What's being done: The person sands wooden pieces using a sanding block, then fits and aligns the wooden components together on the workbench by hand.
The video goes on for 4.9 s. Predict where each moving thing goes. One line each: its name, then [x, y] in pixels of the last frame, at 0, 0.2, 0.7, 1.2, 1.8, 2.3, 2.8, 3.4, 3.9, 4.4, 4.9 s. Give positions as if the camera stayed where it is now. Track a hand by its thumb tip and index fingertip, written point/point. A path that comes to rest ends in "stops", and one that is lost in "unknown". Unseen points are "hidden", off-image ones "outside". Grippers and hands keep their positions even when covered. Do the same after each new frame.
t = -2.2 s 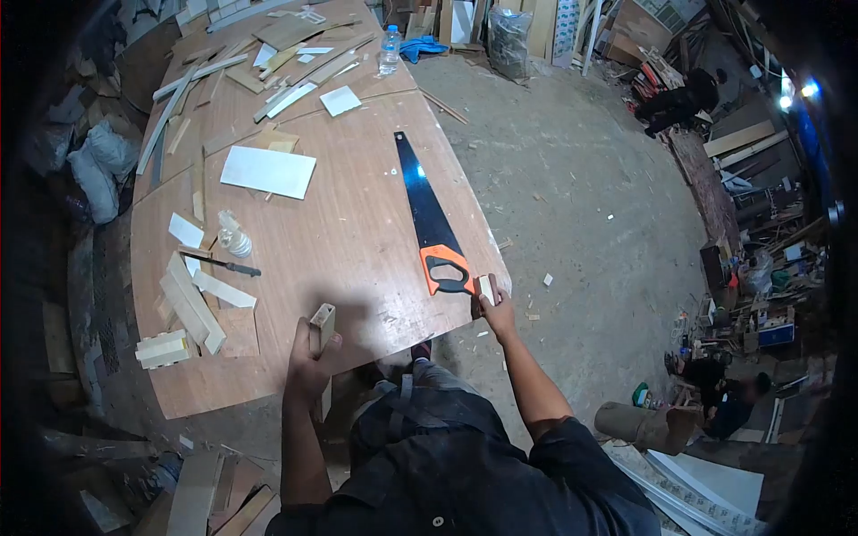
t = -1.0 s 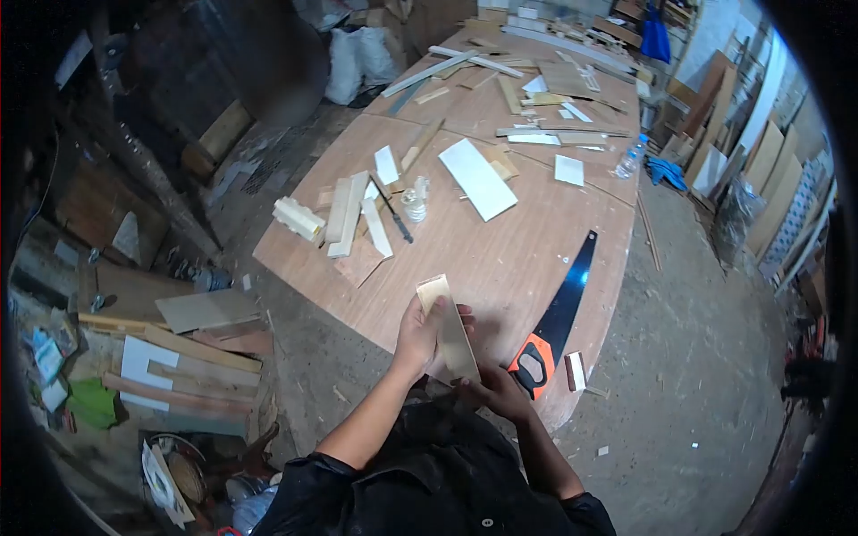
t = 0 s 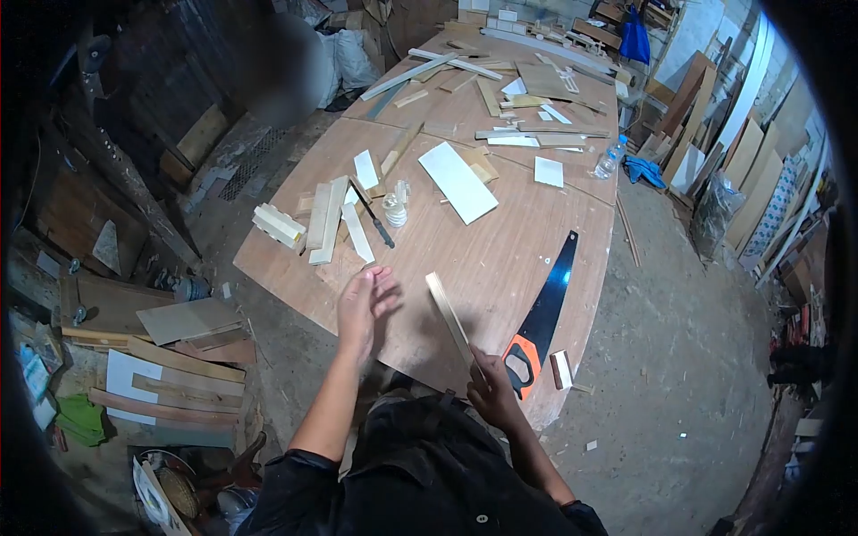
narrow wooden plank with one white face: [453, 326] [424, 315] [383, 314] [355, 292] [352, 284] [342, 277] [317, 278] [324, 309] [298, 303] [304, 309] [311, 295]
left hand: [370, 273]/[383, 272] [394, 294]/[409, 289] [307, 256]/[324, 258] [267, 250]/[293, 246] [269, 244]/[293, 237] [261, 240]/[274, 236] [236, 250]/[246, 246] [248, 281]/[257, 277] [236, 275]/[243, 277] [244, 280]/[252, 284] [254, 261]/[259, 266]
right hand: [469, 389]/[469, 349] [447, 379]/[442, 337] [372, 343]/[382, 312] [330, 308]/[339, 277] [330, 299]/[332, 269] [320, 297]/[321, 267] [293, 299]/[297, 279] [311, 338]/[309, 313] [284, 317]/[284, 288] [274, 247]/[273, 207] [280, 244]/[277, 204]

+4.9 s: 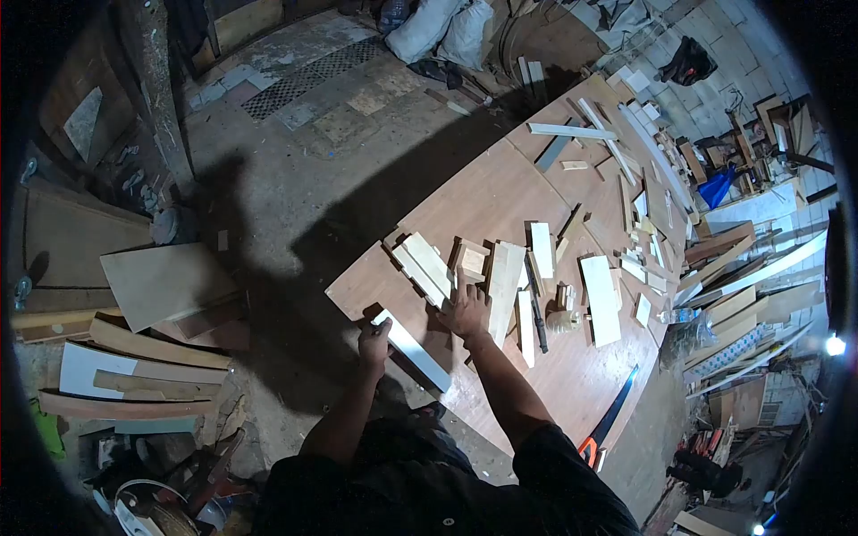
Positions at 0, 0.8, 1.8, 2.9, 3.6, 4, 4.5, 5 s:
narrow wooden plank with one white face: [413, 351] [418, 350] [409, 356] [409, 356] [409, 356] [410, 350] [414, 340] [431, 374]
slotted wooden assembly: [426, 271] [427, 273] [462, 329] [430, 276] stops
left hand: [390, 322]/[384, 322] [398, 305]/[389, 321] [421, 278]/[448, 280] [419, 237]/[421, 246] [423, 229]/[412, 234] [396, 301]/[391, 286] [395, 348]/[405, 329] [423, 412]/[425, 397]
right hand: [441, 314]/[463, 265] [440, 300]/[464, 267] [505, 351]/[466, 350] [437, 327]/[458, 305] [432, 317]/[455, 298] [482, 347]/[490, 330] [512, 439]/[516, 425] [532, 465]/[533, 454]

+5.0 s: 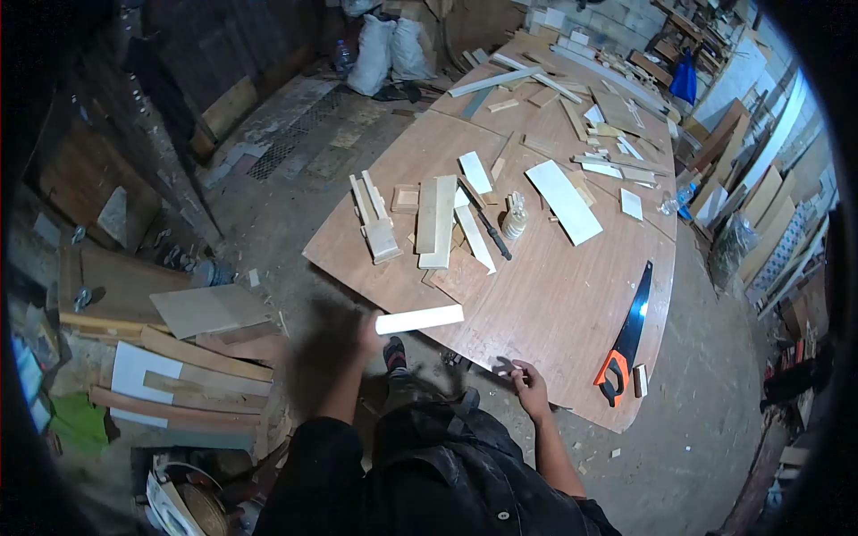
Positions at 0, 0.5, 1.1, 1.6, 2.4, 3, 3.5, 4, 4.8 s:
narrow wooden plank with one white face: [420, 319] [459, 372] [491, 379] [479, 360] [495, 367] [498, 315] [488, 316] [505, 327] [531, 343]
left hand: [386, 330]/[382, 313] [430, 390]/[427, 372] [499, 406]/[500, 380] [490, 389]/[481, 365] [492, 367]/[490, 360] [432, 266]/[437, 277] [240, 226]/[381, 185] unknown
right hand: [513, 372]/[515, 361] [506, 365]/[503, 359] [542, 377]/[539, 369] [521, 386]/[521, 373] [521, 369]/[516, 370] [504, 309]/[501, 312] [485, 292]/[483, 294] unknown

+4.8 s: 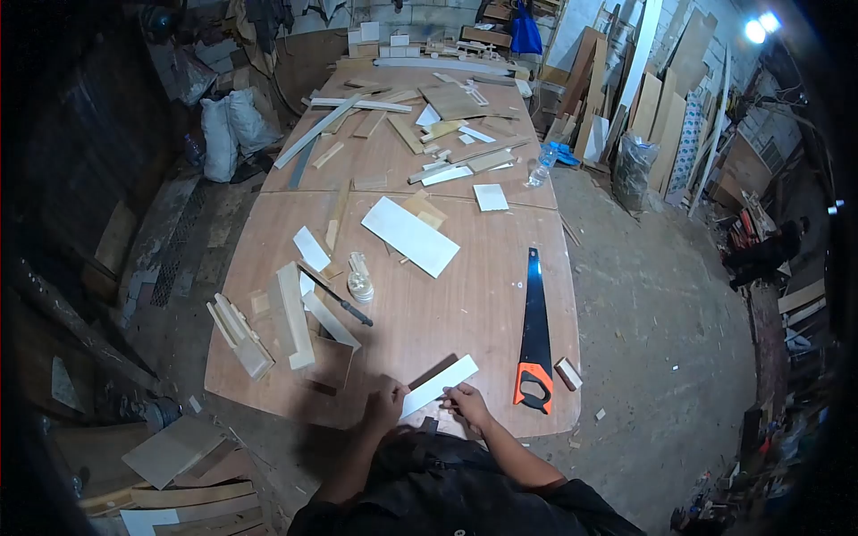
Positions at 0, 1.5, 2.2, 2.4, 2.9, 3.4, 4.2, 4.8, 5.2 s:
narrow wooden plank with one white face: [437, 386] [498, 335] [477, 346] [477, 344] [478, 342] [457, 367] [450, 370] [461, 388] [443, 403]
left hand: [404, 387]/[402, 387] [363, 355]/[361, 347] [422, 361]/[419, 353] [423, 357]/[420, 348] [418, 358]/[417, 357] [400, 378]/[401, 380] [379, 365]/[376, 357] [393, 376]/[393, 366] [370, 392]/[377, 383]
right hand: [446, 388]/[443, 391] [535, 333]/[525, 337] [512, 346]/[505, 352] [514, 345]/[506, 352] [517, 342]/[510, 345] [489, 368]/[485, 371] [489, 390]/[482, 386] [489, 410]/[486, 402] [479, 424]/[473, 416]

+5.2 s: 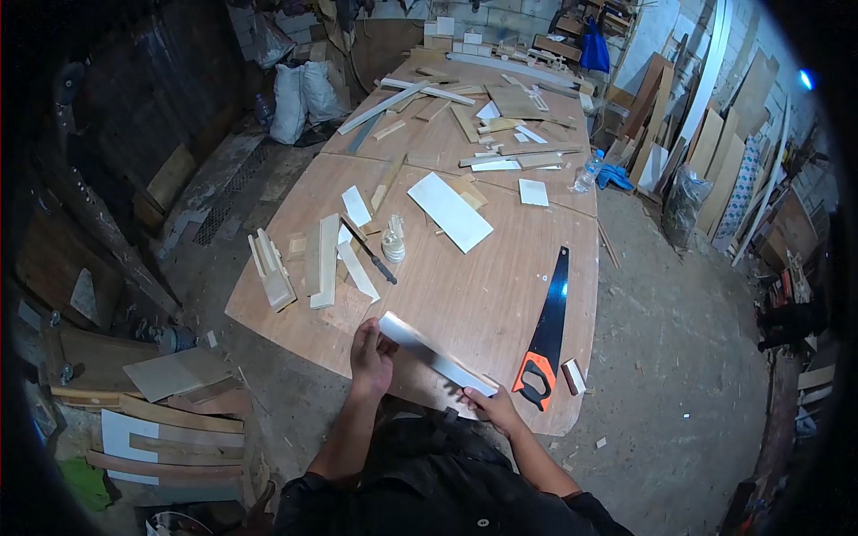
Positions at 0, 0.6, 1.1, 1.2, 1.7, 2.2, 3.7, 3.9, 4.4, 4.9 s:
narrow wooden plank with one white face: [437, 355] [404, 371] [346, 380] [344, 376] [356, 360] [361, 368] [436, 323] [425, 314] [423, 317] [417, 344]
left hand: [371, 323]/[380, 319] [339, 337]/[351, 331] [312, 348]/[324, 346] [313, 354]/[323, 349] [340, 352]/[343, 343] [352, 360]/[357, 344] [440, 343]/[421, 325] [433, 332]/[412, 318] [431, 329]/[411, 310] [376, 297]/[371, 293]
right hand: [468, 389]/[464, 381] [430, 407]/[428, 395] [367, 427]/[367, 389] [365, 421]/[371, 384] [369, 411]/[379, 390] [371, 416]/[388, 394] [459, 375]/[457, 355] [468, 353]/[464, 337] [510, 242]/[508, 236] [515, 200]/[539, 193]

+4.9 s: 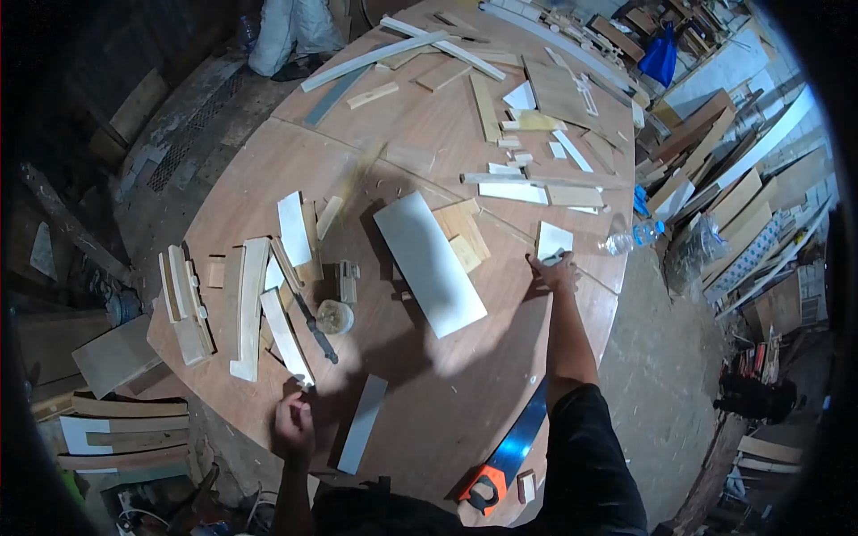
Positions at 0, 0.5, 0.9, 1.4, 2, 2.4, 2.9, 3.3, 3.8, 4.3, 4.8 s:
white square wooden block: [554, 244] [514, 285] [391, 371] [357, 421] [347, 412] [308, 410] [302, 457] outside outside [452, 512] [390, 483]
tan stepped square wooden block: [214, 271] [214, 271] [214, 271] [215, 273] [215, 275] [200, 266] [265, 410] [378, 519] [443, 533] [324, 436] [241, 347]
left hand: [305, 407]/[300, 397] [280, 388]/[278, 378] [259, 374]/[249, 359] [203, 298]/[205, 264] [214, 293]/[219, 242] [195, 282]/[186, 233] [242, 445]/[269, 390] outside/[400, 495] outside/[458, 513] [342, 451]/[310, 416] [260, 361]/[221, 338]
right hand: [530, 261]/[565, 255] [559, 305]/[501, 284] [454, 389]/[380, 375] [403, 443]/[348, 423] [383, 443]/[341, 414] [336, 447]/[305, 410] [288, 510]/[330, 464] outside outside outside/[477, 506] [380, 513]/[419, 482]

